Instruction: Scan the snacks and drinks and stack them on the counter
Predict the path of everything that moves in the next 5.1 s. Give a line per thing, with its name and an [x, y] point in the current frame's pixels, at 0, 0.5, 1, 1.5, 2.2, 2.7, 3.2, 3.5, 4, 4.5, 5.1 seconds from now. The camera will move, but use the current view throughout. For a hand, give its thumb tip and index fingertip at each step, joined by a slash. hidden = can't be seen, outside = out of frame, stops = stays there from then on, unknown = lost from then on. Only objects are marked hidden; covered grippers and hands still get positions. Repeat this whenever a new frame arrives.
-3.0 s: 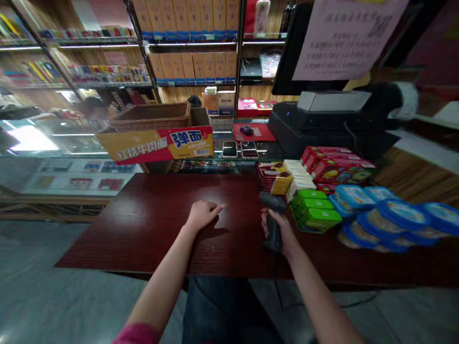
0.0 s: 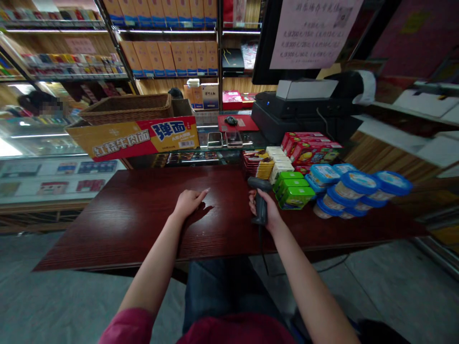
dark gray barcode scanner: [260, 199] [261, 197] [261, 198] [261, 198] [267, 203] [339, 247] [392, 279] [387, 273] [344, 247] [249, 206] [244, 199]
round snack cup with blue lid: [389, 185] [389, 185] [389, 185] [389, 185] [389, 185] [389, 185] [391, 184] [400, 181] [308, 170] [218, 185] [215, 183]
left hand: [208, 190]/[197, 205] [206, 188]/[197, 204] [207, 191]/[197, 206] [204, 189]/[194, 204] [208, 191]/[198, 205] [300, 190]/[298, 189] [398, 191]/[393, 173] [406, 187]/[403, 171] [309, 169]/[299, 152] [221, 182]/[219, 177] [218, 182]/[214, 173]
right hand: [256, 189]/[251, 192] [259, 188]/[253, 191] [258, 189]/[254, 193] [259, 188]/[253, 193] [264, 195]/[258, 198] [334, 244]/[324, 238] [387, 269]/[374, 262] [379, 263]/[369, 260] [335, 245]/[325, 241] [242, 199]/[241, 204] [240, 191]/[237, 197]

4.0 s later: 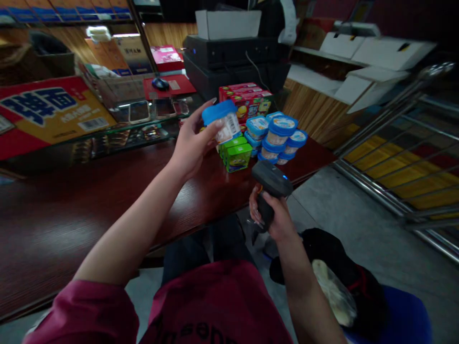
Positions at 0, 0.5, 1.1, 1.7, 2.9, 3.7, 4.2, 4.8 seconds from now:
dark gray barcode scanner: [268, 193] [181, 181] [181, 175] [178, 176] [176, 171] [193, 178] [284, 185] [296, 186]
round snack cup with blue lid: [222, 122] [153, 167] [152, 164] [117, 168] [72, 161] [58, 162] [65, 163] [65, 163]
round snack cup with blue lid: [280, 130] [280, 130] [280, 130] [280, 130] [280, 130] [280, 130] [280, 130] [270, 111]
left hand: [223, 120]/[216, 103] [148, 164]/[151, 158] [150, 164]/[144, 155] [122, 173]/[102, 158] [81, 164]/[55, 163] [77, 164]/[14, 154] [241, 146]/[248, 122] [273, 120]/[264, 93]
right hand: [261, 194]/[255, 192] [169, 176]/[174, 182] [173, 167]/[173, 175] [171, 168]/[171, 177] [172, 163]/[167, 173] [188, 171]/[185, 178] [288, 182]/[273, 180] [298, 183]/[284, 183]

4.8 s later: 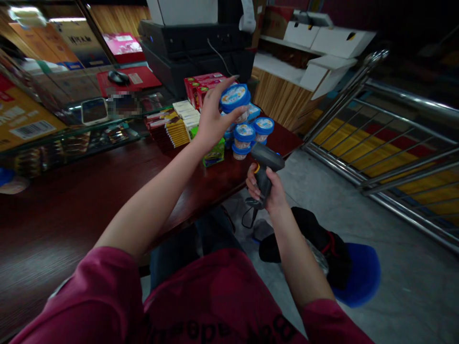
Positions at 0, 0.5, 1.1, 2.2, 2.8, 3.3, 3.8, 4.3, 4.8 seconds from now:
dark gray barcode scanner: [264, 171] [169, 177] [131, 183] [131, 184] [130, 183] [129, 183] [129, 182] [132, 182] [155, 182]
round snack cup with blue lid: [235, 101] [129, 156] [105, 176] outside outside outside outside outside outside
left hand: [239, 110]/[227, 83] [123, 154]/[119, 144] [98, 172]/[94, 164] outside outside outside outside outside [40, 173]/outside
right hand: [265, 168]/[254, 170] [160, 172]/[161, 178] [120, 177]/[128, 186] [120, 178]/[126, 186] [119, 178]/[125, 185] [120, 178]/[125, 186] [120, 178]/[125, 186] [123, 178]/[127, 185] [148, 176]/[149, 184]

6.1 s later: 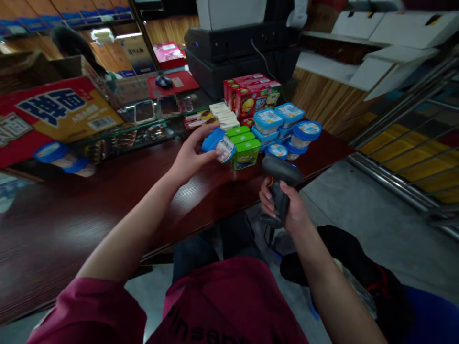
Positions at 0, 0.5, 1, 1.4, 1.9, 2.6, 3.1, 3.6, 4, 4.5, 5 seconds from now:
dark gray barcode scanner: [280, 187] [183, 193] [183, 193] [183, 194] [182, 193] [183, 193] [253, 188] [317, 212] [314, 210] [221, 194] [199, 182]
round snack cup with blue lid: [219, 146] [145, 177] [153, 177] [95, 182] [75, 181] [71, 184] stops
round snack cup with blue lid: [276, 153] [276, 153] [276, 153] [276, 153] [276, 153] [276, 153] [276, 153] [281, 154] [278, 169] [194, 172] [176, 163]
left hand: [226, 153]/[221, 127] [151, 178]/[148, 166] [157, 180]/[151, 167] [108, 184]/[88, 172] [89, 186]/[61, 176] [86, 187]/[49, 179] [169, 184]/[166, 168] [283, 162]/[292, 148] [274, 175]/[285, 165] [192, 176]/[194, 163] [173, 166]/[171, 155]
right hand: [278, 183]/[266, 184] [178, 187]/[178, 194] [177, 188]/[177, 196] [174, 189]/[177, 196] [173, 189]/[178, 196] [176, 189]/[177, 195] [249, 187]/[242, 188] [315, 205]/[305, 204] [311, 204]/[301, 203] [215, 192]/[214, 197] [191, 178]/[192, 184]

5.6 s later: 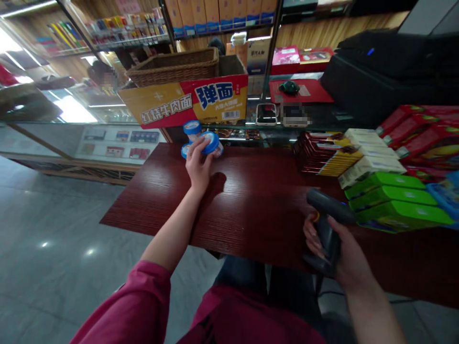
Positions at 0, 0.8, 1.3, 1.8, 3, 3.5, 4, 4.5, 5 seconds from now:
dark gray barcode scanner: [328, 227] [326, 227] [399, 273] outside [350, 227] [280, 174] stops
round snack cup with blue lid: [210, 144] [184, 142] stops
round snack cup with blue lid: outside outside outside outside [270, 173] [237, 153] [238, 155] [223, 146] [184, 115]
left hand: [212, 152]/[209, 141] [189, 148]/[185, 138] [272, 196]/[291, 190] outside [275, 179]/[269, 167] [238, 154]/[231, 147] [240, 156]/[231, 147] [229, 154]/[216, 143] [191, 121]/[176, 109]
right hand: [322, 217]/[313, 222] [321, 217]/[312, 220] [402, 268]/[373, 257] outside [347, 218]/[330, 218] [273, 169]/[273, 171] [270, 171]/[268, 176] [274, 170]/[271, 175] [275, 169]/[271, 173]

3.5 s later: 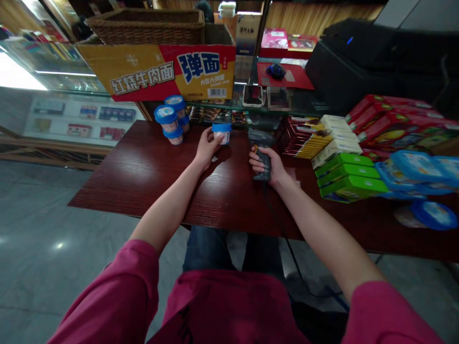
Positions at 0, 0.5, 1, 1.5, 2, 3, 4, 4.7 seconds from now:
dark gray barcode scanner: [262, 153] [259, 157] [263, 156] [262, 156] [264, 156] outside [358, 223] [248, 168]
round snack cup with blue lid: [222, 134] [223, 135] [207, 124] [164, 86] [166, 85] hidden [169, 88] [169, 88]
round snack cup with blue lid: [426, 216] [426, 216] [426, 216] [426, 216] [426, 216] [423, 213] [294, 185] [215, 143]
left hand: [223, 134]/[216, 128] [224, 136]/[216, 127] [214, 132]/[200, 120] [172, 94]/[154, 78] [177, 98]/[154, 76] [419, 231]/[413, 195] [304, 190]/[294, 175] [221, 143]/[217, 137]
right hand: [256, 148]/[255, 150] [253, 150]/[251, 155] [256, 149]/[253, 154] [257, 149]/[254, 152] [261, 148]/[256, 155] outside [355, 216]/[342, 213] [243, 161]/[241, 166]

